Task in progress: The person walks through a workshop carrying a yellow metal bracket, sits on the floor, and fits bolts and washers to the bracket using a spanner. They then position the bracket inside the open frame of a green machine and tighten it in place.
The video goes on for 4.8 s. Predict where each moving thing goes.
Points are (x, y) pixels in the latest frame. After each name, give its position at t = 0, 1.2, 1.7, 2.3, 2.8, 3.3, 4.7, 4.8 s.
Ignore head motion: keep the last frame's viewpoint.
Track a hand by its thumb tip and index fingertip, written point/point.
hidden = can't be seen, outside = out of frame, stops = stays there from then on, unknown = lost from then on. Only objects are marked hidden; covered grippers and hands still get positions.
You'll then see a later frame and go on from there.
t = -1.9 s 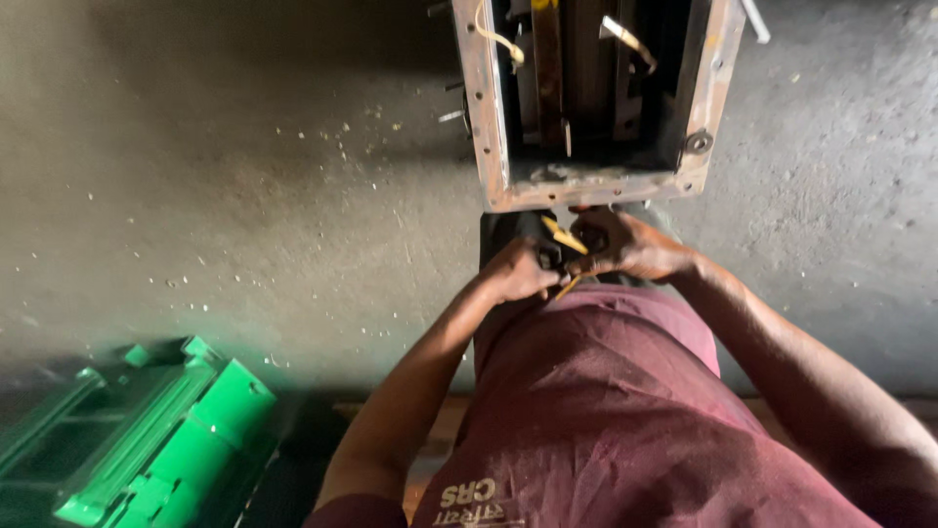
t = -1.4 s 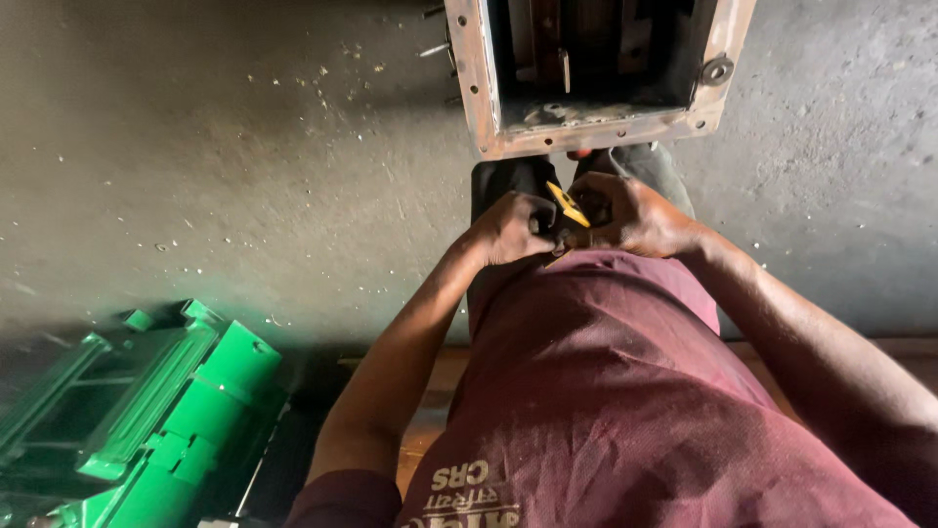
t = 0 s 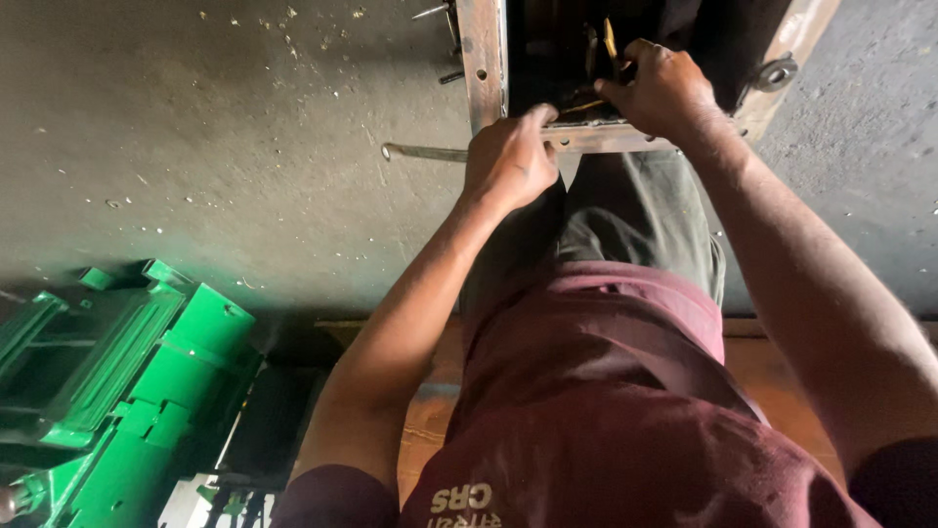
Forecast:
yellow metal bracket: (610, 56) (613, 101) (615, 104) (606, 90) (603, 78) (605, 79) (595, 85) (595, 82)
steel ring spanner: (447, 154) (440, 141) (439, 145) stops
steel hex bolt: hidden hidden hidden (644, 61) outside outside hidden hidden
left hand: (550, 145)/(552, 114) (543, 155)/(545, 148) (535, 166)/(541, 144) (540, 157)/(554, 120) (538, 150)/(537, 153) (540, 159)/(539, 157) (525, 152)/(543, 112) (534, 138)/(542, 123)
right hand: (588, 82)/(624, 55) (602, 125)/(623, 127) (603, 128)/(627, 131) (678, 36)/(641, 45) outside outside (664, 159)/(680, 142) (603, 181)/(616, 156)

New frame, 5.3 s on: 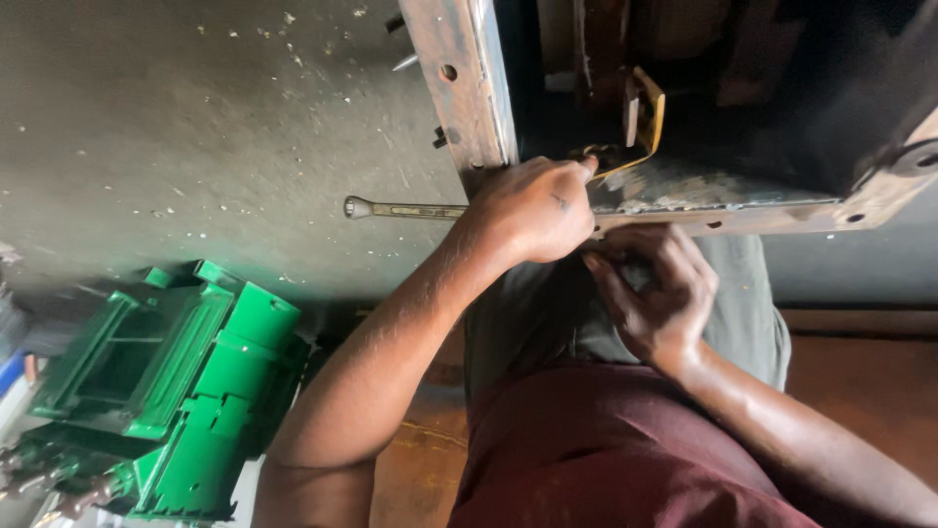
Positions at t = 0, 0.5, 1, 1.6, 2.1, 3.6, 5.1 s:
yellow metal bracket: (655, 122) (661, 119) (659, 118) (655, 121) (655, 123) hidden (624, 164)
steel hex bolt: (594, 153) (596, 152) (594, 151) (592, 153) (591, 155) (571, 146) (571, 137)
left hand: (573, 200)/(590, 154) (566, 198)/(581, 174) (573, 196)/(585, 169) (571, 200)/(576, 165) (571, 194)/(581, 174) (569, 183)/(577, 187) (562, 165)/(569, 174)
right hand: (595, 257)/(614, 240) (566, 252)/(576, 235) (571, 247)/(598, 244) (559, 243)/(586, 226) (573, 249)/(581, 219) (611, 151)/(578, 122) (616, 129)/(587, 121)

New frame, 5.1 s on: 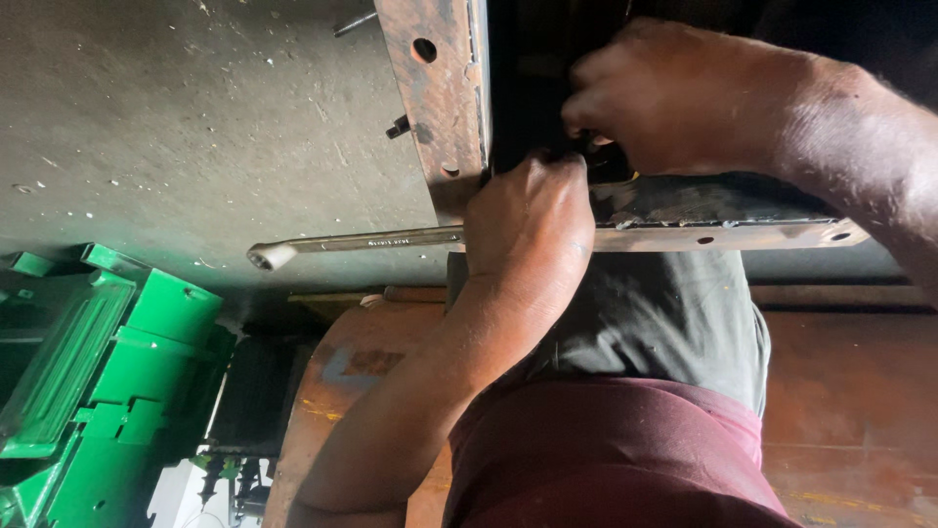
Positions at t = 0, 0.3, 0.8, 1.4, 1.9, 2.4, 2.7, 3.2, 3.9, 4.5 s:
right hand: (624, 138)/(590, 126) (609, 140)/(574, 124) (609, 147)/(577, 108) (590, 146)/(600, 112) (611, 137)/(591, 118) (586, 148)/(600, 114) (602, 147)/(600, 112) (592, 145)/(608, 116) (592, 150)/(605, 107) (595, 147)/(610, 103)

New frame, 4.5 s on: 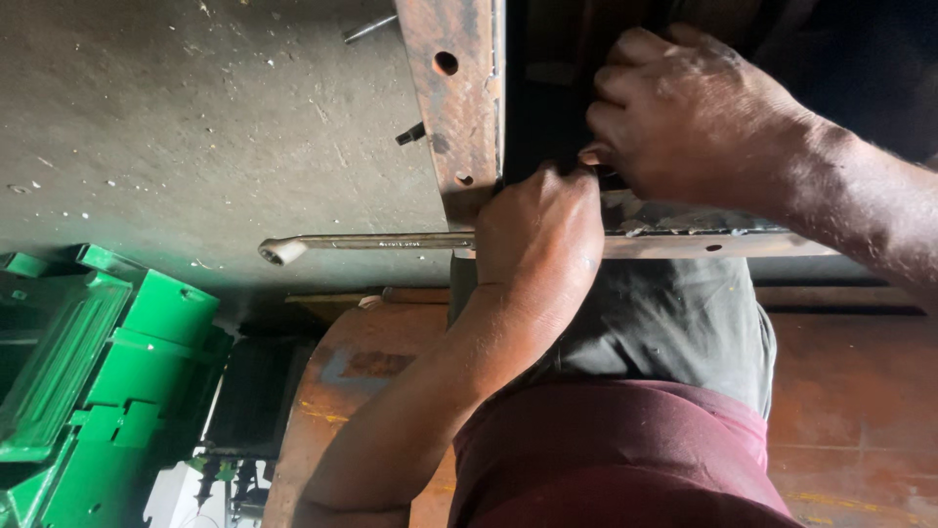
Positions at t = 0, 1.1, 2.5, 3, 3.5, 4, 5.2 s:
steel ring spanner: (415, 241) (410, 240) (412, 231) (412, 228) (413, 227) (413, 227) (422, 214)
left hand: (577, 199)/(578, 202) (572, 192)/(575, 191) (576, 188)/(577, 196) (573, 184)/(574, 189) (572, 188)/(573, 191) (568, 185)/(567, 191) (553, 166)/(553, 158)
right hand: (608, 162)/(623, 120) (605, 162)/(615, 127) (601, 152)/(599, 115) (621, 152)/(617, 123) (593, 149)/(608, 109) (596, 150)/(591, 112) (634, 153)/(646, 138)

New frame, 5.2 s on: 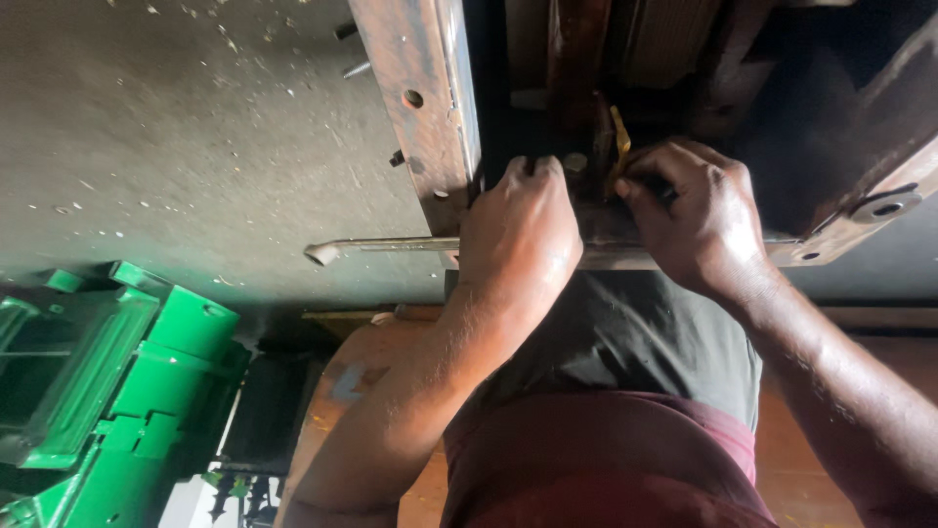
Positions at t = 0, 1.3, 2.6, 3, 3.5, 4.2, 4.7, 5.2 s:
yellow metal bracket: (620, 147) (585, 112) (583, 104) (579, 104) (577, 105) (577, 99) (600, 104) (605, 90)
steel ring spanner: (425, 243) (382, 154) (384, 161) (376, 183) (374, 173) (366, 171) (372, 159) (373, 163)
left hand: (547, 199)/(547, 192) (517, 113)/(517, 103) (514, 112)/(515, 104) (509, 108)/(506, 101) (511, 105)/(506, 101) (516, 110)/(513, 103) (524, 99)/(516, 91) (544, 112)/(533, 98)
right hand: (624, 187)/(635, 172) (584, 132)/(595, 107) (579, 128)/(587, 95) (575, 131)/(585, 96) (575, 130)/(583, 99) (580, 119)/(583, 93) (588, 125)/(597, 87) (592, 109)/(602, 79)

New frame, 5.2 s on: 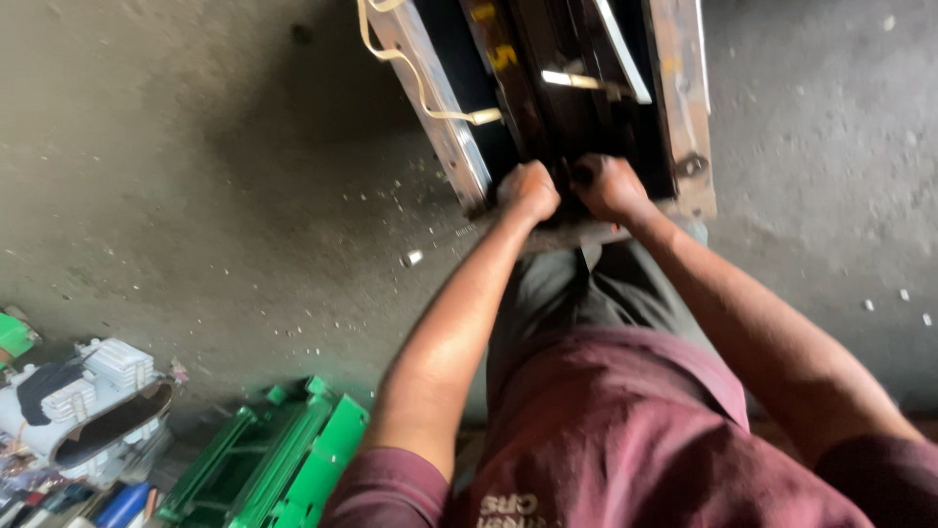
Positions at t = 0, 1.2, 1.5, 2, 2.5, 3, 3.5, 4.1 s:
yellow metal bracket: (566, 170) (557, 205) stops
steel ring spanner: (459, 232) (448, 350) (430, 376) (425, 389) (416, 413) hidden hidden hidden
steel hex bolt: hidden hidden hidden (491, 244) (400, 356) (197, 291) (49, 184) outside
left hand: (549, 192)/(544, 187) (542, 306)/(536, 295) (508, 322)/(502, 315) (469, 307)/(460, 276) (406, 377)/(398, 367) (198, 310)/(178, 303) (67, 204)/(35, 186) outside
right hand: (563, 181)/(567, 167) (624, 188)/(633, 160) (564, 76)/(554, 37) (503, 250)/(481, 231) (452, 321)/(458, 297) (220, 266)/(218, 252) (67, 179)/(66, 143) outside

